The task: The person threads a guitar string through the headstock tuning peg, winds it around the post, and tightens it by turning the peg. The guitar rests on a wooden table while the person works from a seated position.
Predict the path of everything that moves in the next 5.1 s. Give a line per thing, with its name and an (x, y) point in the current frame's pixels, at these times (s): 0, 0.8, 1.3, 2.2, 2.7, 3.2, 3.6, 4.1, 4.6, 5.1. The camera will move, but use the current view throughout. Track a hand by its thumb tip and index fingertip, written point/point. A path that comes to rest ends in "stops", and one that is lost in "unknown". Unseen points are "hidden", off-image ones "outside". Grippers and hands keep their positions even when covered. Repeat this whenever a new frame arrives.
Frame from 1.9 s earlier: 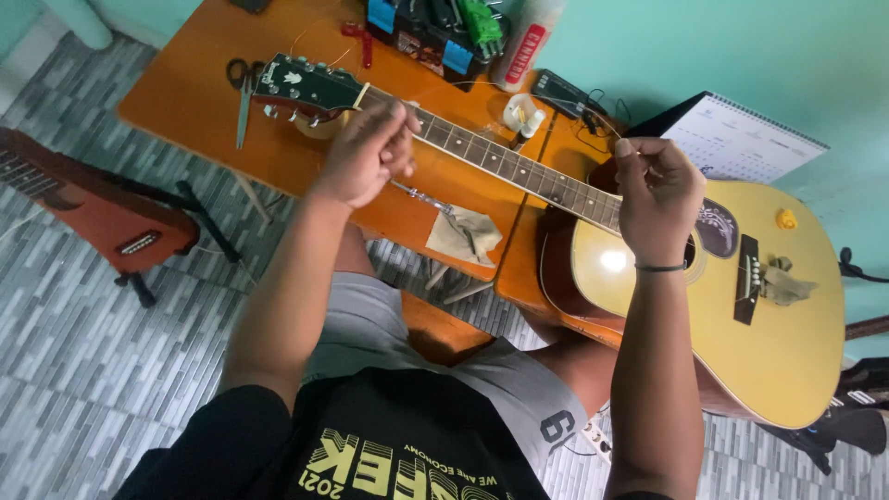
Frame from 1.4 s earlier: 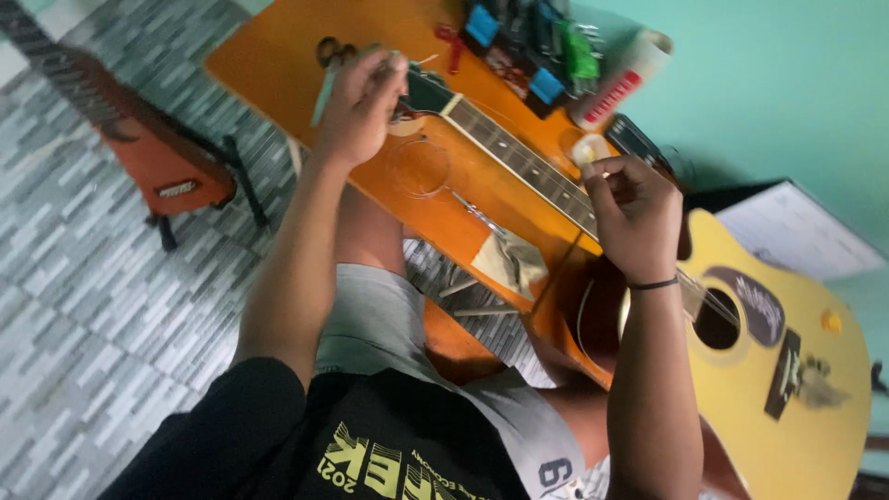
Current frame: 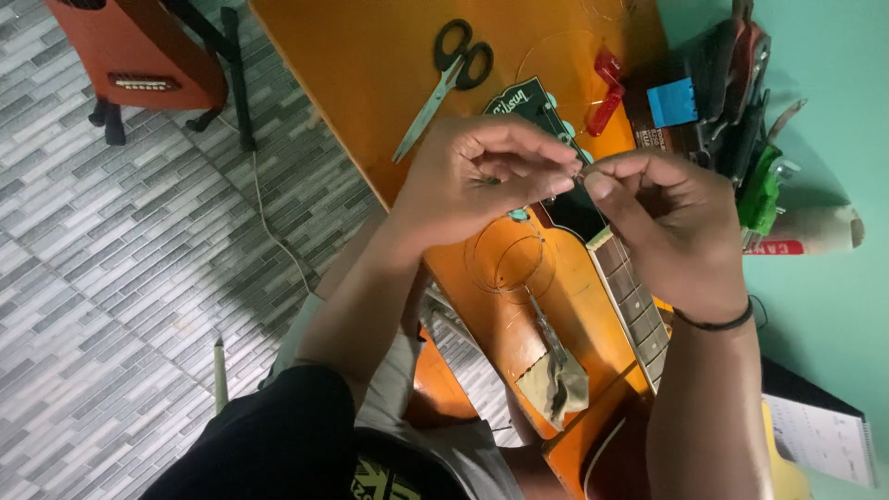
thin metal guitar string: (581, 172) (565, 191) (559, 202) (608, 239) (616, 251) (630, 251) (623, 249) stops
left hand: (561, 191)/(568, 165) (555, 191)/(545, 141) (537, 195)/(531, 134) (574, 243)/(570, 224) (585, 266)/(558, 247) (600, 268)/(572, 269) (597, 273)/(560, 271) stops
right hand: (595, 177)/(591, 181) (584, 191)/(587, 207) (591, 194)/(588, 209) (641, 238)/(643, 239) (644, 254)/(645, 256) (666, 249)/(677, 254) (650, 244)/(666, 250) (645, 246)/(661, 256) (640, 249)/(655, 252) (639, 248)/(653, 253)

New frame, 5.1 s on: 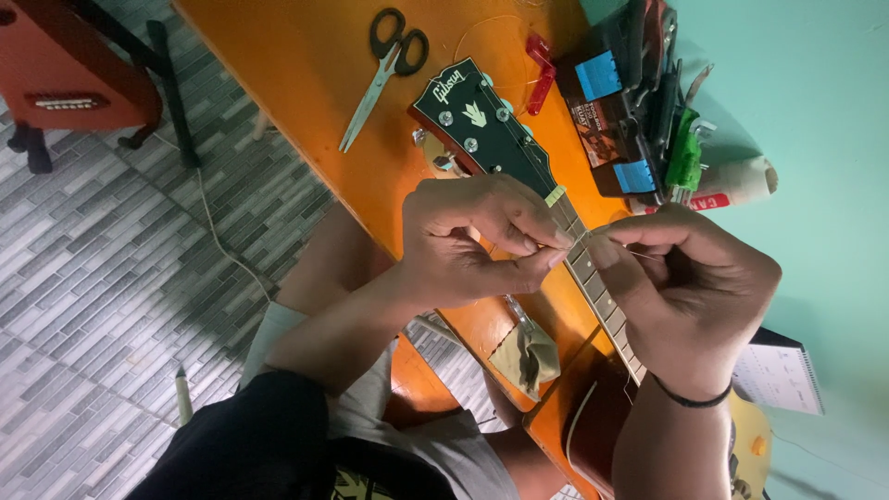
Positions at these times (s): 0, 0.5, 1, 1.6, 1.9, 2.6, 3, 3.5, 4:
left hand: (564, 254)/(526, 256) (563, 259)/(523, 257) (559, 261)/(545, 237) (562, 263)/(575, 237) (565, 262)/(575, 240) (567, 256)/(579, 238) (566, 258)/(579, 242) stops
right hand: (600, 233)/(612, 238) (601, 235)/(611, 240) (593, 237)/(601, 238) (614, 235)/(621, 237) (609, 233)/(620, 233) (612, 233)/(621, 231) (613, 232)/(624, 229) (608, 238)/(619, 237) (605, 251)/(621, 244)

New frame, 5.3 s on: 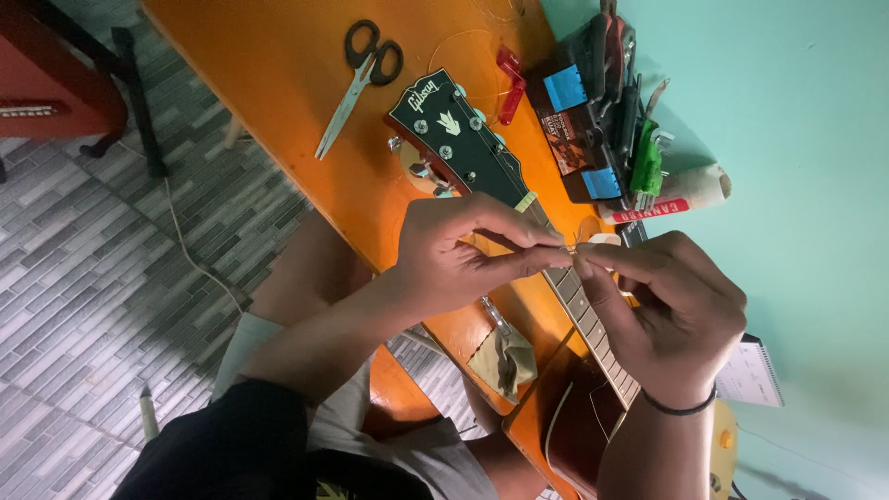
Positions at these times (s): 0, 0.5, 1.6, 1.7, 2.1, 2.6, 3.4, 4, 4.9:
thin metal guitar string: (571, 250) (571, 239) (548, 270) (549, 267) (559, 262) (540, 227) (533, 213) (509, 161) (460, 112)
left hand: (561, 270)/(533, 244) (562, 255)/(541, 231) (544, 261)/(531, 217) (545, 259)/(524, 218) (542, 243)/(510, 222) (531, 229)/(485, 229) (521, 209)/(482, 183) (481, 167)/(454, 133) (448, 125)/(429, 89)
right hand: (585, 257)/(594, 252) (585, 254)/(588, 249) (566, 283)/(566, 270) (563, 284)/(560, 274) (569, 294)/(570, 283) (548, 246)/(554, 247) (538, 227)/(548, 238) (520, 182)/(529, 151) (471, 126)/(478, 113)

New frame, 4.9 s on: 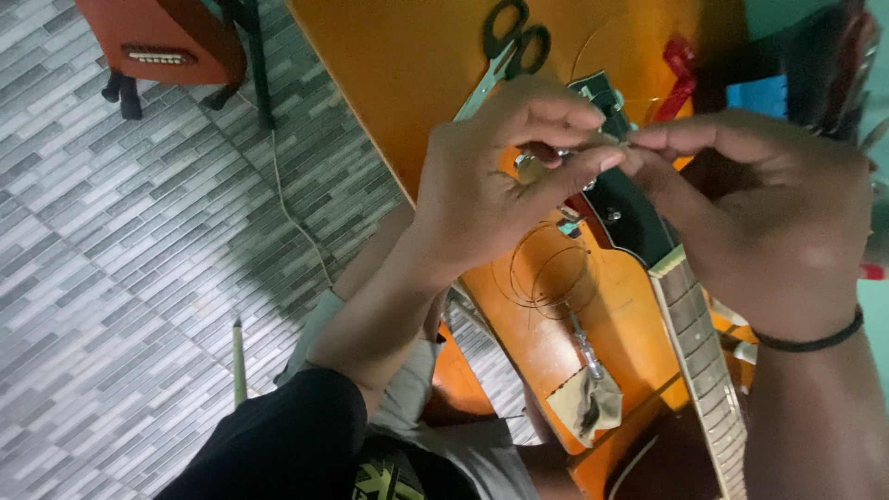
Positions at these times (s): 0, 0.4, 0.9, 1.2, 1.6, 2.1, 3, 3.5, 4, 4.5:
thin metal guitar string: (621, 143) (610, 140) (588, 136) (610, 144) (613, 136) (612, 122) (606, 116) (594, 120) stops
left hand: (607, 169)/(592, 117) (561, 126)/(546, 110) (565, 136)/(569, 133) (540, 156)/(507, 167) (513, 139)/(502, 123) (532, 173)/(498, 173) (525, 166)/(478, 183) (520, 164)/(512, 149) (522, 165)/(505, 169) (525, 166)/(496, 145)
right hand: (625, 156)/(639, 140) (618, 137)/(621, 130) (600, 147)/(599, 143) (609, 152)/(609, 156) (610, 138)/(605, 154) (616, 117)/(621, 125) (610, 112)/(623, 123) (595, 118)/(614, 131) (598, 114)/(611, 125) (597, 117)/(603, 132)

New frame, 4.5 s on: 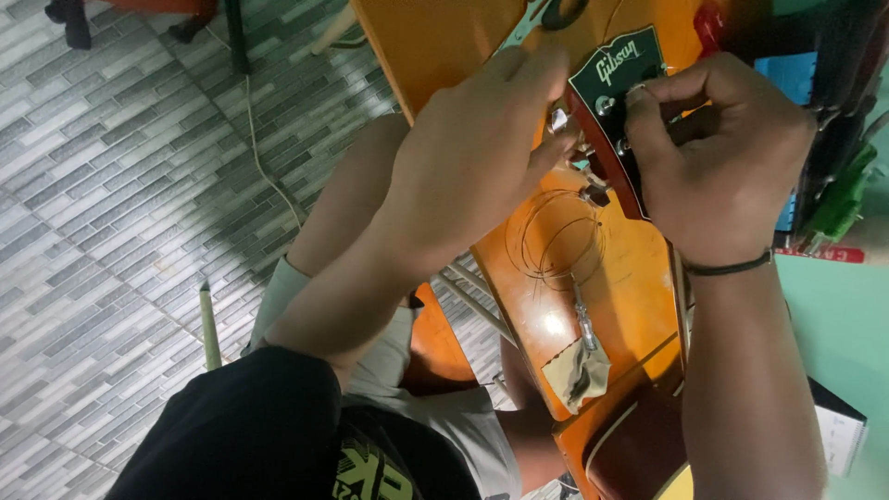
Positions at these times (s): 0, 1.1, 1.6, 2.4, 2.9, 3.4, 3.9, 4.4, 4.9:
chrome tuning peg: (558, 119) (561, 122) (561, 127) (560, 127) (559, 127) (571, 127) (571, 130) stops
left hand: (569, 131)/(546, 105) (536, 123)/(551, 112) (558, 130)/(546, 125) (530, 113)/(542, 131) (557, 119)/(525, 157) (562, 126)/(547, 147) (543, 129)/(569, 114) (569, 119)/(541, 168) (546, 114)/(518, 149)

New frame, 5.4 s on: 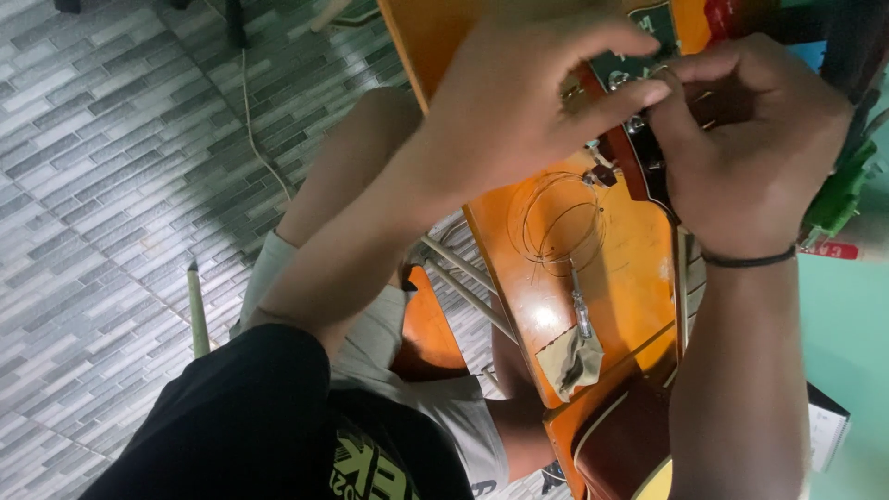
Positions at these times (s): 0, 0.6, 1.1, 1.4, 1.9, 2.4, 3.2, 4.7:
thin metal guitar string: (661, 68) (651, 76) (653, 72) (656, 69) (651, 75) (639, 77) (634, 78) (642, 75)
left hand: (658, 94)/(653, 47) (626, 59)/(600, 81) (637, 71)/(624, 83) (638, 70)/(614, 71) (626, 69)/(615, 76) (615, 74)/(599, 67) (608, 75)/(588, 86) (597, 63)/(589, 85)
right hand: (653, 66)/(672, 80) (661, 69)/(677, 87) (654, 71)/(669, 83) (658, 74)/(668, 74) (656, 79)/(663, 80) (641, 79)/(656, 73) (640, 85)/(643, 74) (641, 72)/(649, 61)

